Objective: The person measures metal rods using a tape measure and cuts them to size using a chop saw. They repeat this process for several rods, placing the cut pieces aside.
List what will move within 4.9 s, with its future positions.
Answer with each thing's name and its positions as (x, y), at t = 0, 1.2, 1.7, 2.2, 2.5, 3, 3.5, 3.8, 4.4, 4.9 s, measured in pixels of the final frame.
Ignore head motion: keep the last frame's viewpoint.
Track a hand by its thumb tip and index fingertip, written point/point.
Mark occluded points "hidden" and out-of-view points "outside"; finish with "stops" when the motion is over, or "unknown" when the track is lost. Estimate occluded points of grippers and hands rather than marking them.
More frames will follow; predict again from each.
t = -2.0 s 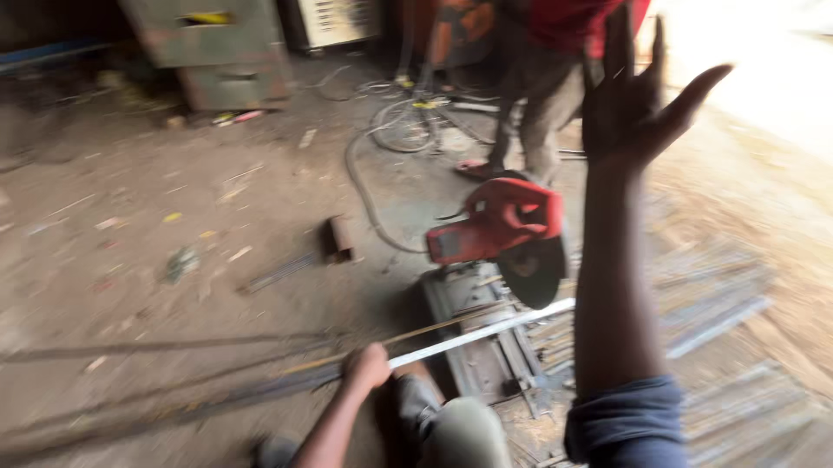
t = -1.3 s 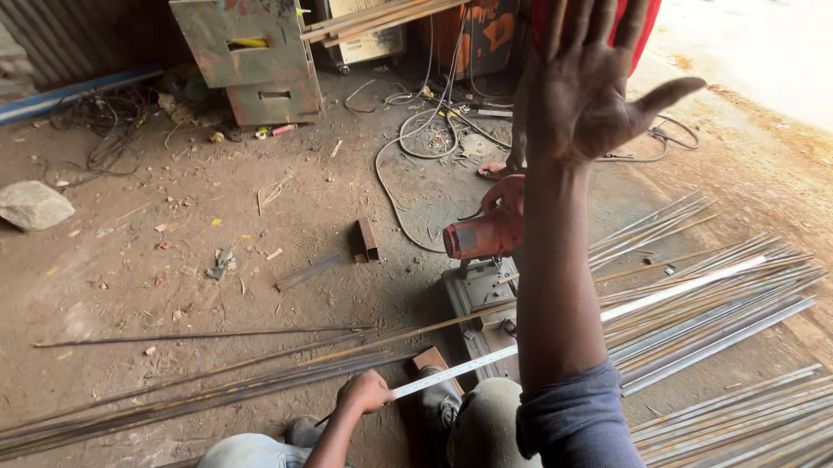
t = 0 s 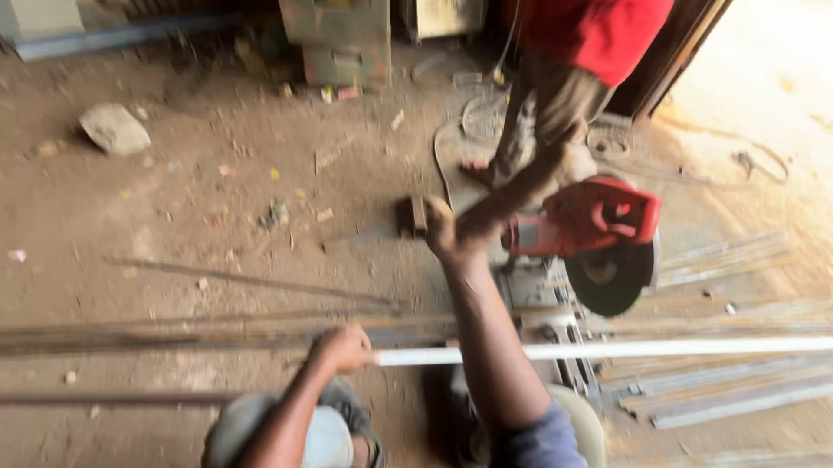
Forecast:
white tape measure: (359, 356) (376, 349) (382, 336) (372, 309) (365, 299) (337, 287) (334, 287) (346, 278) stops
left hand: (377, 364)/(364, 362) (391, 355)/(379, 354) (398, 337)/(389, 338) (391, 288)/(391, 298) (376, 275)/(378, 281) (336, 255)/(341, 264) (324, 255)/(327, 266) (324, 256)/(327, 265) (327, 262)/(335, 273) (325, 262)/(334, 279)
right hand: (434, 195)/(532, 170) (384, 224)/(473, 149) (371, 237)/(439, 163) (393, 227)/(421, 206) (380, 252)/(403, 217) (364, 254)/(387, 205) (364, 306)/(343, 261) (347, 302)/(334, 252) (344, 288)/(333, 251) (341, 291)/(335, 254)

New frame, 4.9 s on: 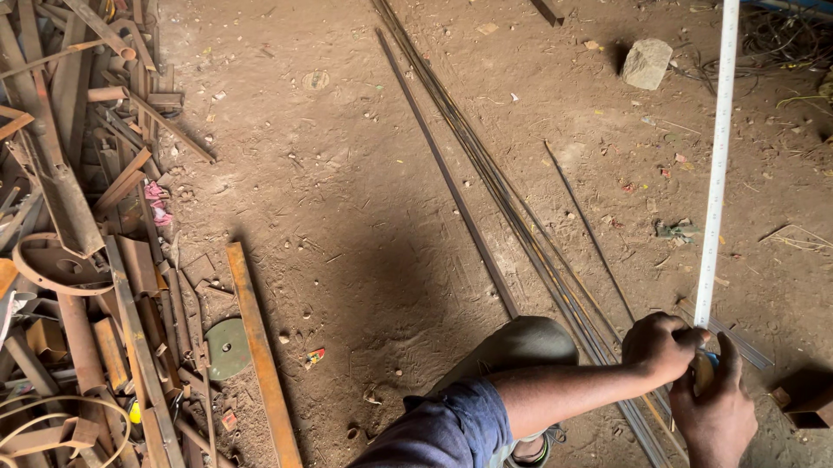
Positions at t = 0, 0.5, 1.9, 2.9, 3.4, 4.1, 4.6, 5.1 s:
white tape measure: (703, 368) (698, 365) (697, 377) (676, 392) outside outside outside outside
long thin rusty metal rod: (655, 419) (655, 419) (655, 419) (655, 419) (655, 419) (655, 419) outside outside
left hand: (706, 333)/(689, 351) (701, 332)/(685, 351) (707, 319)/(703, 324) (675, 335)/(675, 352) (706, 410)/(691, 403) (654, 430)/(642, 412) (608, 418)/(595, 401) outside
right hand: (682, 367)/(724, 340) (682, 362)/(721, 338) (680, 377)/(712, 351) (667, 399)/(696, 373) outside outside outside outside

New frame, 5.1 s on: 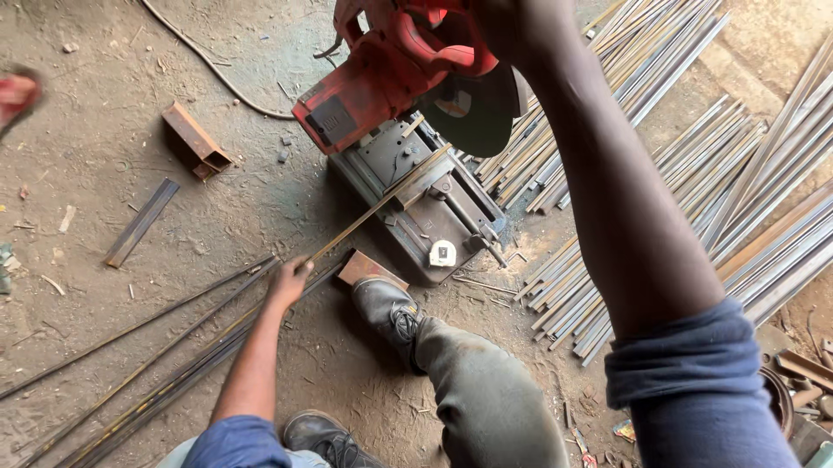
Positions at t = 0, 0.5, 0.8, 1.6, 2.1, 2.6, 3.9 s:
red chop saw: (397, 104) (408, 105) (410, 110) (414, 128) (418, 124) (422, 130) (431, 133)
long thin rusty metal rod: (332, 244) (320, 255) (320, 248) (310, 255) (316, 251) (323, 252) (338, 253)
left hand: (311, 262)/(305, 258) (261, 299)/(248, 311) (267, 286)/(251, 287) (272, 279)/(253, 280) (275, 277)/(256, 278) (273, 278)/(255, 278) (277, 272)/(257, 272)
right hand: (454, 24)/(444, 0) (447, 62)/(433, 33) (441, 67)/(433, 25) (462, 113)/(455, 40) (458, 107)/(447, 39) (463, 109)/(450, 43) (459, 95)/(466, 69)

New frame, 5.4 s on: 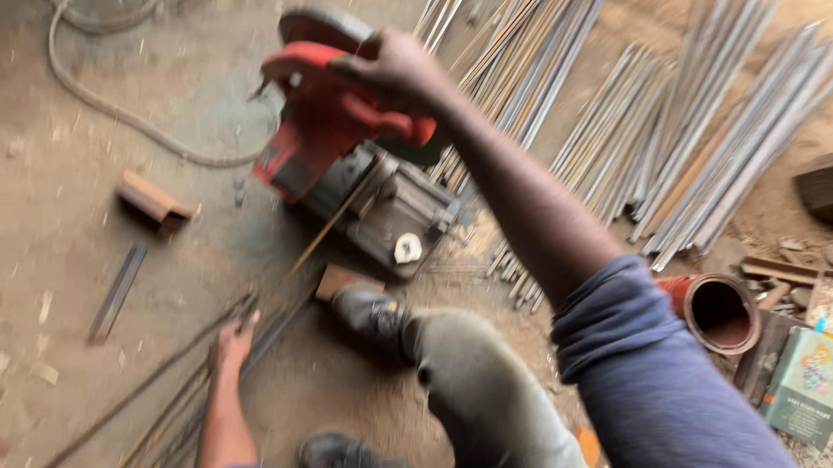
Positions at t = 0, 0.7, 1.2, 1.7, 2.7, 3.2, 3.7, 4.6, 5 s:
long thin rusty metal rod: (297, 265) (294, 268) (295, 270) (293, 273) (292, 273) (293, 273) (292, 274) (295, 280) (298, 287)
right hand: (339, 66)/(363, 65) (362, 106)/(365, 81) (364, 113)/(367, 86) (363, 114)/(364, 86) (367, 108)/(354, 40) (370, 116)/(361, 38) (369, 116)/(363, 39) (363, 107)/(341, 59) (345, 107)/(337, 61)

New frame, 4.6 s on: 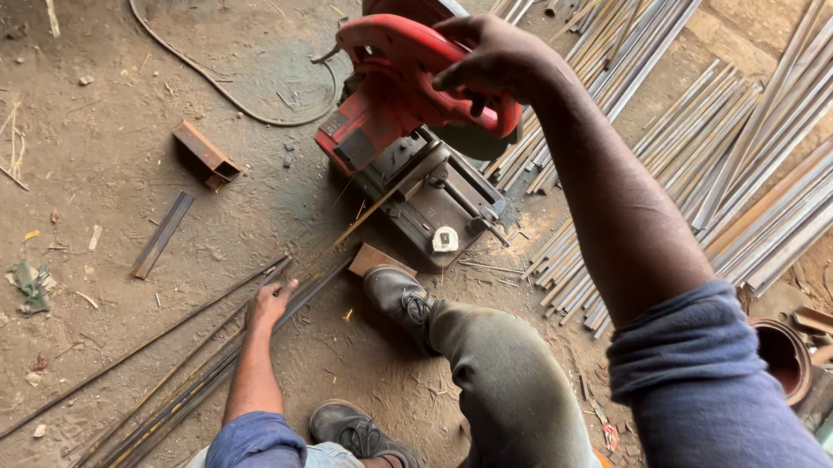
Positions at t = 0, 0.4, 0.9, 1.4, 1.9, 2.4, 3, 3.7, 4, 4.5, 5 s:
red chop saw: (411, 114) (412, 123) (411, 125) (416, 114) (415, 123) (415, 127) (414, 136) (407, 137) (403, 141) (415, 131) (402, 120)
long thin rusty metal rod: (329, 248) (330, 256) (333, 255) (331, 245) (329, 244) (329, 241) (331, 248) (322, 256) (326, 261) (334, 239) (316, 261)
left hand: (298, 282)/(280, 284) (298, 288)/(278, 289) (299, 288)/(281, 290) (289, 281)/(273, 284) (293, 282)/(276, 282) (290, 281)/(274, 283) (295, 283)/(278, 284) (291, 284)/(277, 288) (296, 282)/(281, 289) (293, 282)/(280, 281) (242, 331)/(220, 328)
right hand: (443, 91)/(428, 36) (424, 87)/(422, 37) (419, 91)/(416, 39) (435, 83)/(428, 33) (444, 102)/(433, 34) (445, 111)/(436, 43) (453, 127)/(442, 56) (456, 140)/(449, 71) (453, 139)/(443, 72) (456, 127)/(450, 70) unknown

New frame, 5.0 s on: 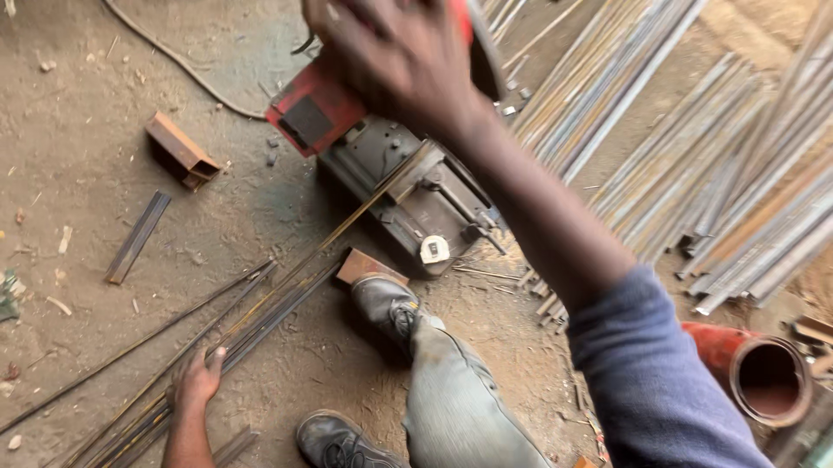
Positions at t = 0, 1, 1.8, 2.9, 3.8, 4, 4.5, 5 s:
white tape measure: (433, 250) (431, 253) (418, 268) (401, 288) (337, 277) (274, 295) (308, 281) (328, 273)
red chop saw: (397, 125) (363, 100) stops
long thin rusty metal rod: (306, 260) (333, 263) (318, 275) (311, 248) stops
left hand: (228, 342)/(204, 337) (315, 275)/(305, 277) (299, 281)/(293, 306) (421, 296)/(402, 263) (359, 275)/(350, 265) (300, 291)/(291, 280) (323, 273)/(317, 276) (348, 263)/(343, 269)

